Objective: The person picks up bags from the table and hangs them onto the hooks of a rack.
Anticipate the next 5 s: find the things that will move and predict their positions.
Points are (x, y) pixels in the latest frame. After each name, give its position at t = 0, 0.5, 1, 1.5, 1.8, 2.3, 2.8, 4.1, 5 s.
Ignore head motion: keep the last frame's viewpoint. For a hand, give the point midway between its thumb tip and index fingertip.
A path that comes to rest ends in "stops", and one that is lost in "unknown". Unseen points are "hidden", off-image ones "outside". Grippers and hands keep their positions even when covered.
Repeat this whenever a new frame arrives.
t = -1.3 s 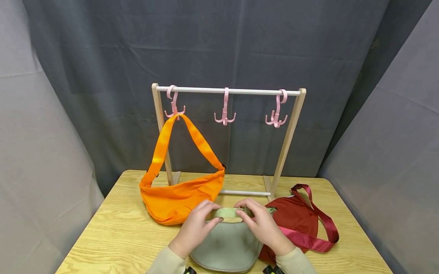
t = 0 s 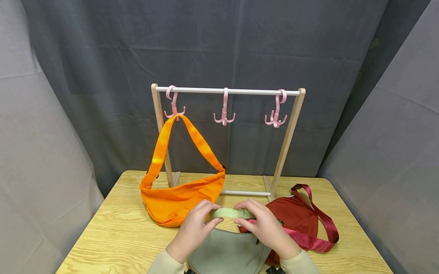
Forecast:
left hand: (229, 212) (228, 214) (229, 211) (229, 206) (229, 203) (230, 199) (230, 195) (228, 190) (221, 189)
right hand: (240, 214) (241, 216) (243, 214) (243, 207) (244, 204) (245, 201) (247, 196) (249, 189) (252, 185)

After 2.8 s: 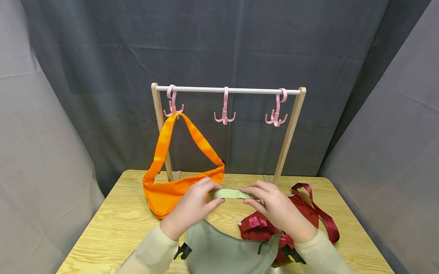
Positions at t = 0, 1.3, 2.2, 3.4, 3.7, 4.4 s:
sage green shoulder bag: (230, 253) (229, 251) (228, 250) (222, 247) (221, 248) (220, 244)
left hand: (230, 195) (228, 189) (221, 189) (218, 180) (217, 178) (216, 169)
right hand: (247, 195) (250, 188) (253, 185) (251, 177) (250, 174) (248, 168)

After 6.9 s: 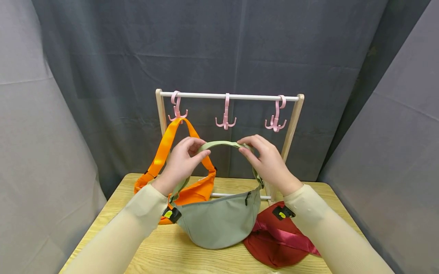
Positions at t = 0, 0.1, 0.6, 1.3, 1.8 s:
sage green shoulder bag: (219, 218) (218, 217) (218, 213) (219, 202) (219, 199)
left hand: (215, 149) (215, 148) (215, 145) (216, 136) (217, 132)
right hand: (245, 148) (244, 146) (244, 142) (244, 135) (244, 131)

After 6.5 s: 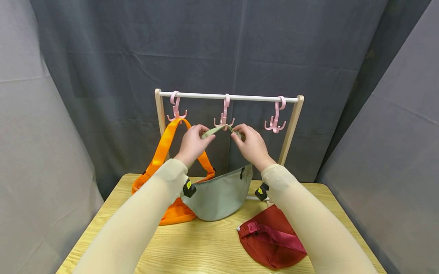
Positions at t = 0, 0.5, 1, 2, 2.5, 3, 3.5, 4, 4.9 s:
left hand: (218, 134) (219, 135) (217, 135) (212, 140) (212, 149) (216, 163) (216, 169) (214, 176) (221, 194)
right hand: (239, 133) (239, 134) (239, 136) (244, 142) (248, 147) (254, 156) (257, 166) (258, 174) (254, 189)

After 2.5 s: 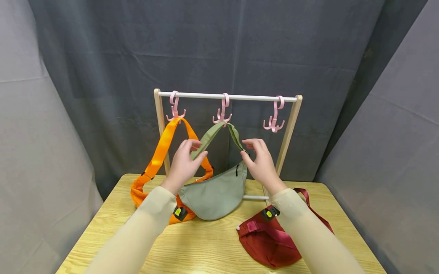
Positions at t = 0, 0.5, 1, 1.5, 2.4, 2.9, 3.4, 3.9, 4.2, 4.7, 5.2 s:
left hand: (212, 148) (215, 163) (215, 169) (214, 176) (220, 193) (221, 198) (222, 200) (227, 203) (237, 206) (248, 214) (257, 226)
right hand: (247, 147) (253, 155) (256, 165) (257, 173) (253, 188) (251, 195) (251, 200) (256, 204) (262, 206) (273, 214) (280, 226)

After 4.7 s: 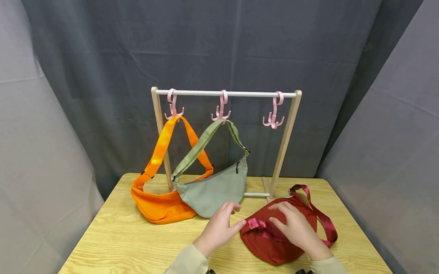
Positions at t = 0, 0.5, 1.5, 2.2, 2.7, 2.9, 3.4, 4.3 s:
left hand: (249, 212) (257, 223) (259, 231) (260, 234) (259, 234) (259, 235) (258, 233) (256, 225)
right hand: (274, 212) (281, 223) (285, 232) (286, 233) (287, 235) (286, 235) (285, 227) (278, 217)

